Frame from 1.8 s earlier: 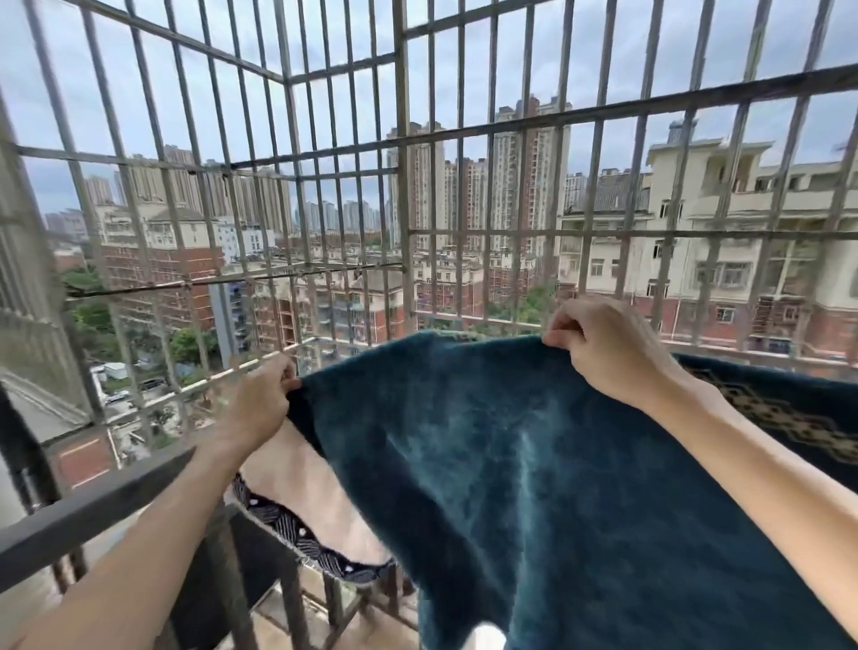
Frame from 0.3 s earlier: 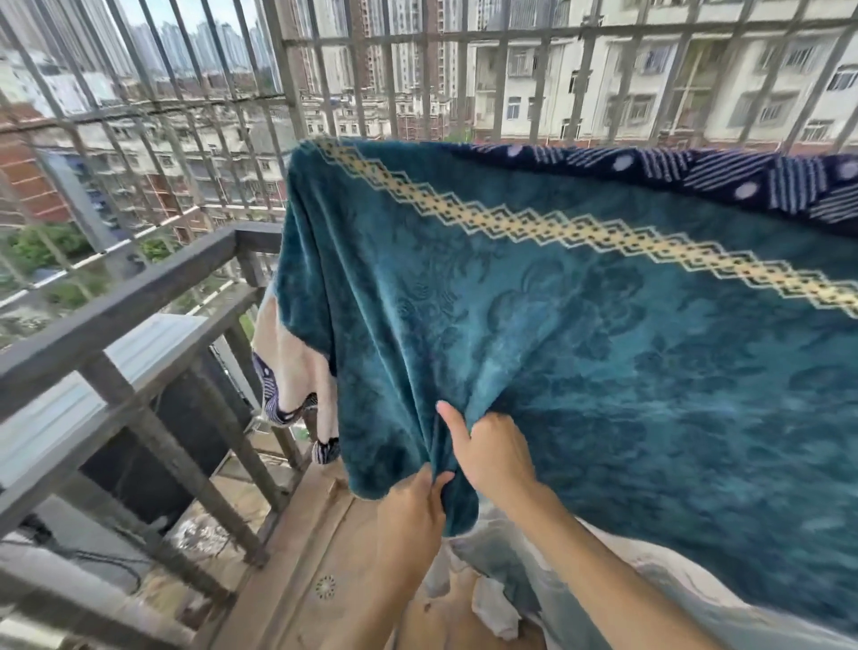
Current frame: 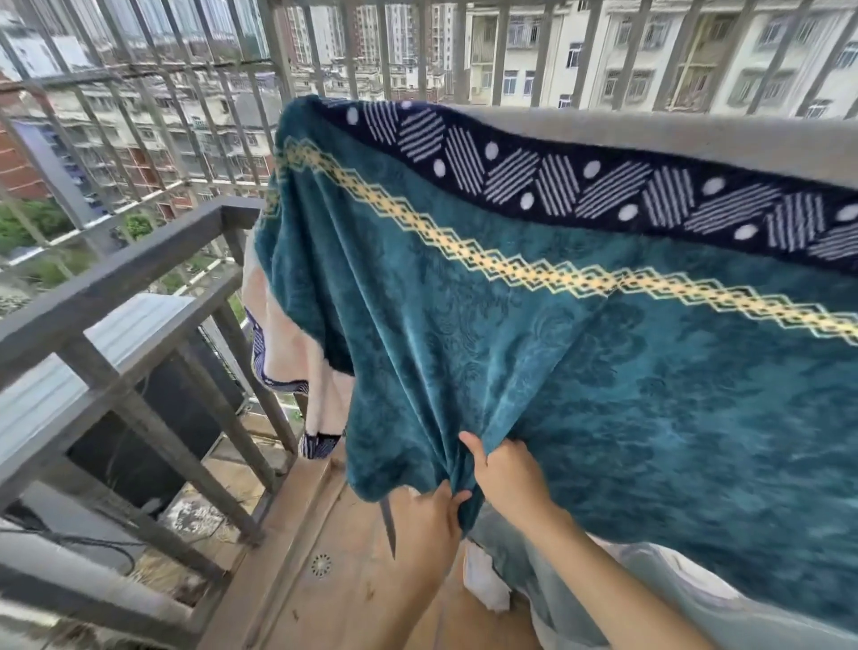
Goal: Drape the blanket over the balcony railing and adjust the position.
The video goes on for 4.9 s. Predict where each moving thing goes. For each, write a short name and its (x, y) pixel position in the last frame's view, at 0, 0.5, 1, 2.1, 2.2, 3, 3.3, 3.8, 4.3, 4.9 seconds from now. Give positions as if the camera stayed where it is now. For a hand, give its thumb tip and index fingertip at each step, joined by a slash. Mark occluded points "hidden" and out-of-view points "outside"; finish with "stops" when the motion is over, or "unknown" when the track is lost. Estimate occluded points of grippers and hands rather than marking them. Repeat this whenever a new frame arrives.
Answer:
cream and teal patterned blanket: (576, 308) (561, 319) (592, 320) (801, 330) (801, 330) (571, 387) (561, 424) (533, 455) (521, 471) (450, 451)
left hand: (460, 491)/(449, 519) (478, 591)/(469, 605) (504, 574)/(485, 563) (697, 416)/(596, 382) (660, 417)/(588, 408) (545, 539)/(543, 533) (548, 628)/(547, 618) (513, 600)/(515, 615) (524, 618)/(525, 644) (387, 492)/(368, 489)
right hand: (455, 439)/(495, 473) (484, 545)/(478, 542) (542, 553)/(552, 579) outside outside outside (569, 625)/(568, 627) (529, 597)/(537, 607) (536, 623)/(549, 647) (430, 589)/(431, 589)

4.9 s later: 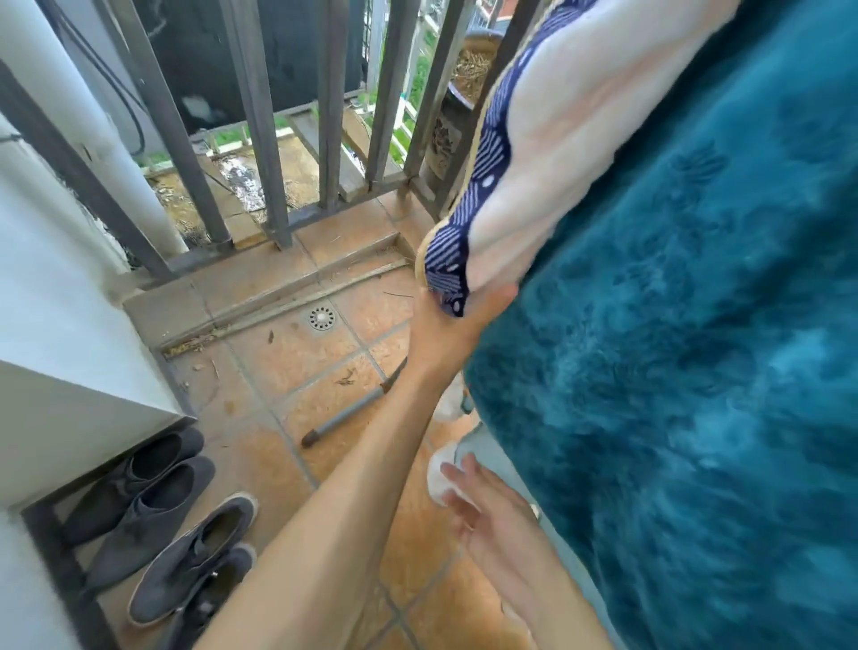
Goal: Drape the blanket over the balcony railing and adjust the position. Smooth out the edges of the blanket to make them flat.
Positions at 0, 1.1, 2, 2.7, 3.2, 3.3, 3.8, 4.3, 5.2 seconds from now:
cream and teal patterned blanket: (684, 322) (562, 340) outside hidden hidden hidden hidden hidden hidden
left hand: (507, 292)/(477, 263) (356, 348)/(355, 343) (394, 422)/(356, 421) unknown
right hand: (453, 471)/(447, 464) (442, 433)/(432, 432) (485, 464)/(479, 466) unknown

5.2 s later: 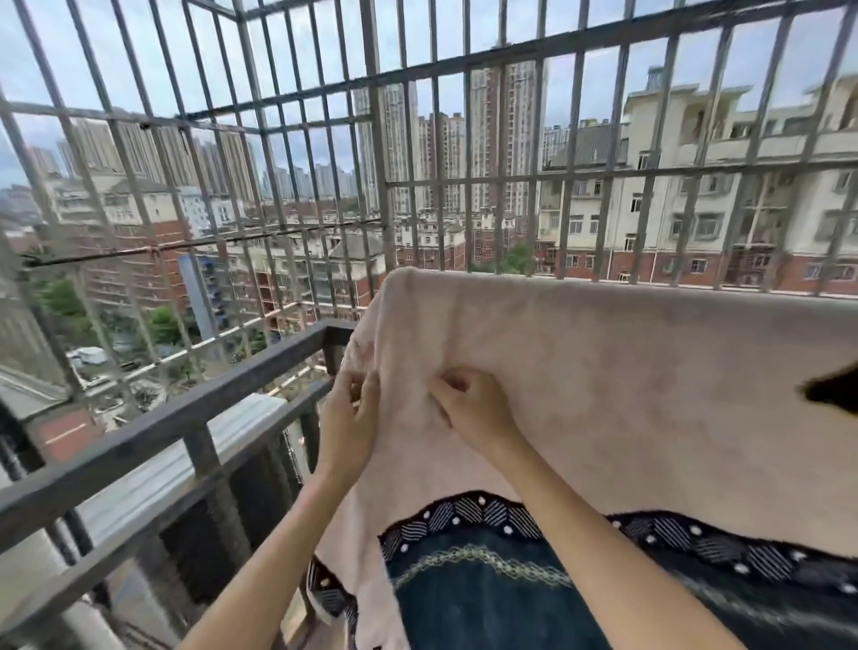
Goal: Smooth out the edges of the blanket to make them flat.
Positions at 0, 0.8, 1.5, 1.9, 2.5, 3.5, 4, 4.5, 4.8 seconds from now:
cream and teal patterned blanket: (603, 442) (840, 517) (840, 517) outside outside outside outside outside outside
left hand: (375, 372)/(379, 391) (618, 645)/outside outside outside outside outside outside outside outside
right hand: (433, 383)/(439, 408) outside outside outside outside outside outside unknown

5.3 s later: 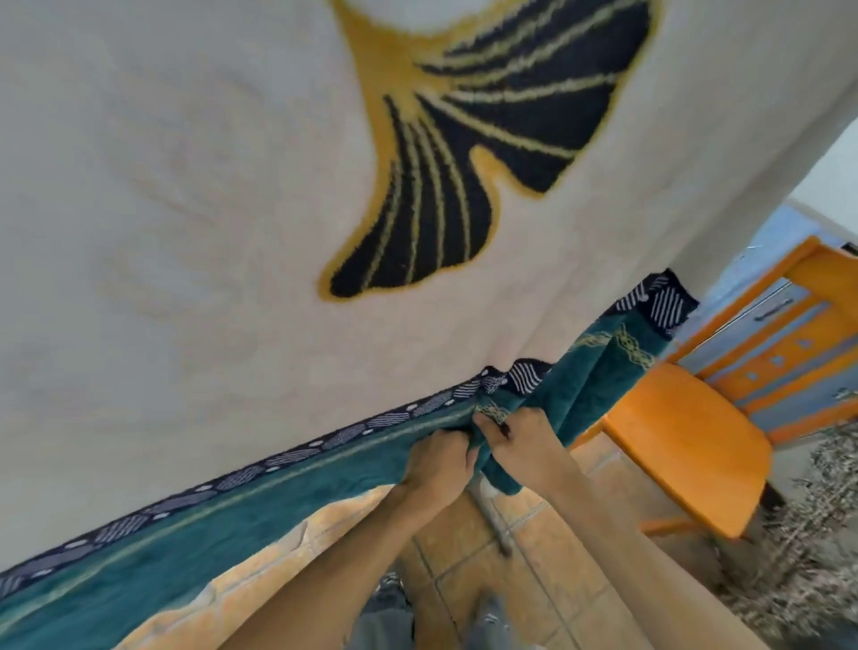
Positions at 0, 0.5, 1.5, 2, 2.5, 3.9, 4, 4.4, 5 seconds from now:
cream and teal patterned blanket: (308, 268) (347, 322) (353, 311) (395, 276) (368, 280) (300, 340) (313, 334) (412, 318) (378, 351)
left hand: (476, 437)/(463, 451) (479, 520)/(473, 527) (573, 459)/(550, 488) (623, 344)/(619, 376) (585, 336)/(587, 361) (618, 352)/(604, 352) (632, 354)/(618, 365) (747, 321)/(730, 337) (731, 314)/(725, 322)
right hand: (479, 415)/(505, 445) (496, 490)/(503, 514) (608, 464)/(601, 461) (663, 368)/(646, 355) (643, 340)/(651, 347) (645, 298)/(647, 308) (665, 294)/(677, 305) (733, 282)/(732, 291) (705, 320)/(707, 331)

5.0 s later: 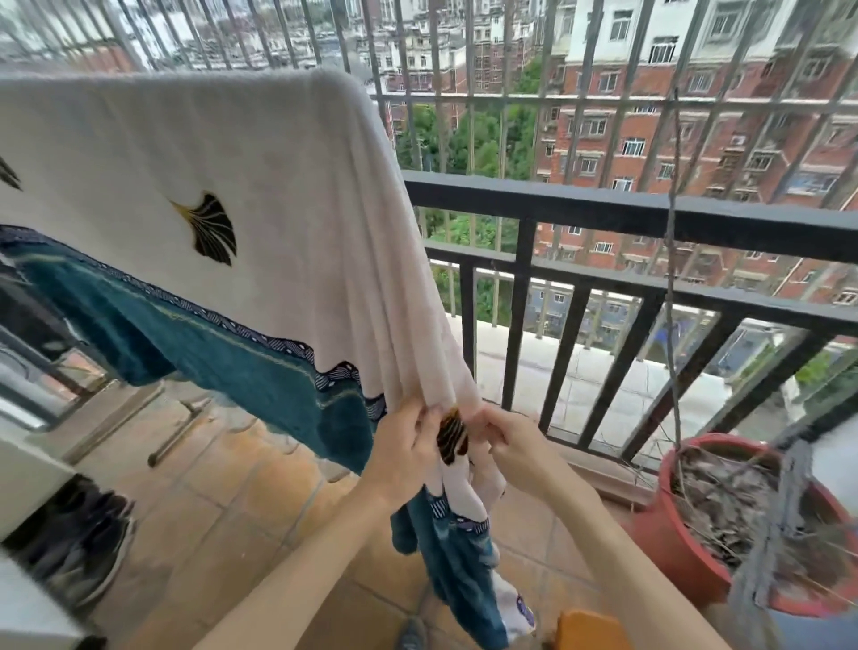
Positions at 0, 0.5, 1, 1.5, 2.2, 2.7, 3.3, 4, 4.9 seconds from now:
cream and teal patterned blanket: (248, 261) (205, 251) (222, 246) (222, 256) (234, 258) (240, 260) (240, 260) (240, 260) (121, 194)
left hand: (437, 403)/(446, 417) (333, 394)/(350, 414) (375, 385)/(387, 398) (431, 408)/(437, 401) (422, 446)/(426, 449) (305, 482)/(312, 485) (102, 481)/(115, 479) (19, 370)/(25, 372) (14, 243)/(12, 251)
right hand: (486, 436)/(463, 436) (508, 445)/(489, 436) (560, 464)/(554, 456) (414, 368)/(429, 383) (442, 416)/(450, 418) (375, 490)/(371, 490) (197, 463)/(199, 457) (78, 347)/(88, 348) outside/(10, 249)

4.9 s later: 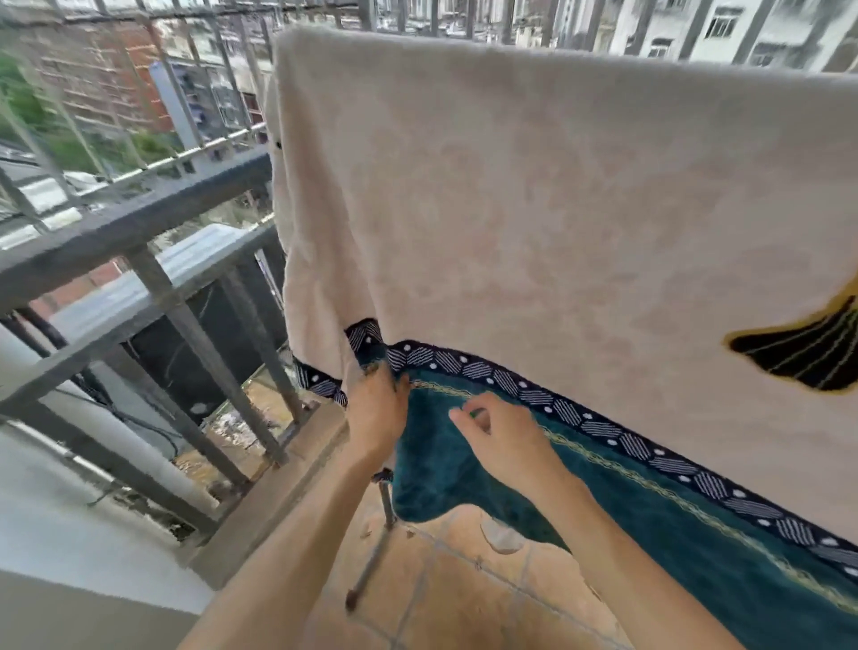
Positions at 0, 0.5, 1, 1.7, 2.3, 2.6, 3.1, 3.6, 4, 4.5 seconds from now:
cream and teal patterned blanket: (590, 295) (518, 297) (497, 296) (559, 307) (723, 356) (757, 364) (853, 390) outside outside outside
left hand: (406, 370)/(393, 381) (355, 443)/(357, 453) (389, 518)/(391, 523) (449, 448)/(443, 458) (688, 481)/(666, 473) (714, 488)/(696, 476) (815, 470)/(775, 483) (846, 514)/(688, 450) (854, 504)/outside outside
right hand: (452, 408)/(461, 410) (376, 404)/(370, 413) (430, 516)/(418, 504) (495, 498)/(500, 511) (729, 485)/(785, 509) (765, 481)/(768, 510) (831, 580)/outside outside outside outside

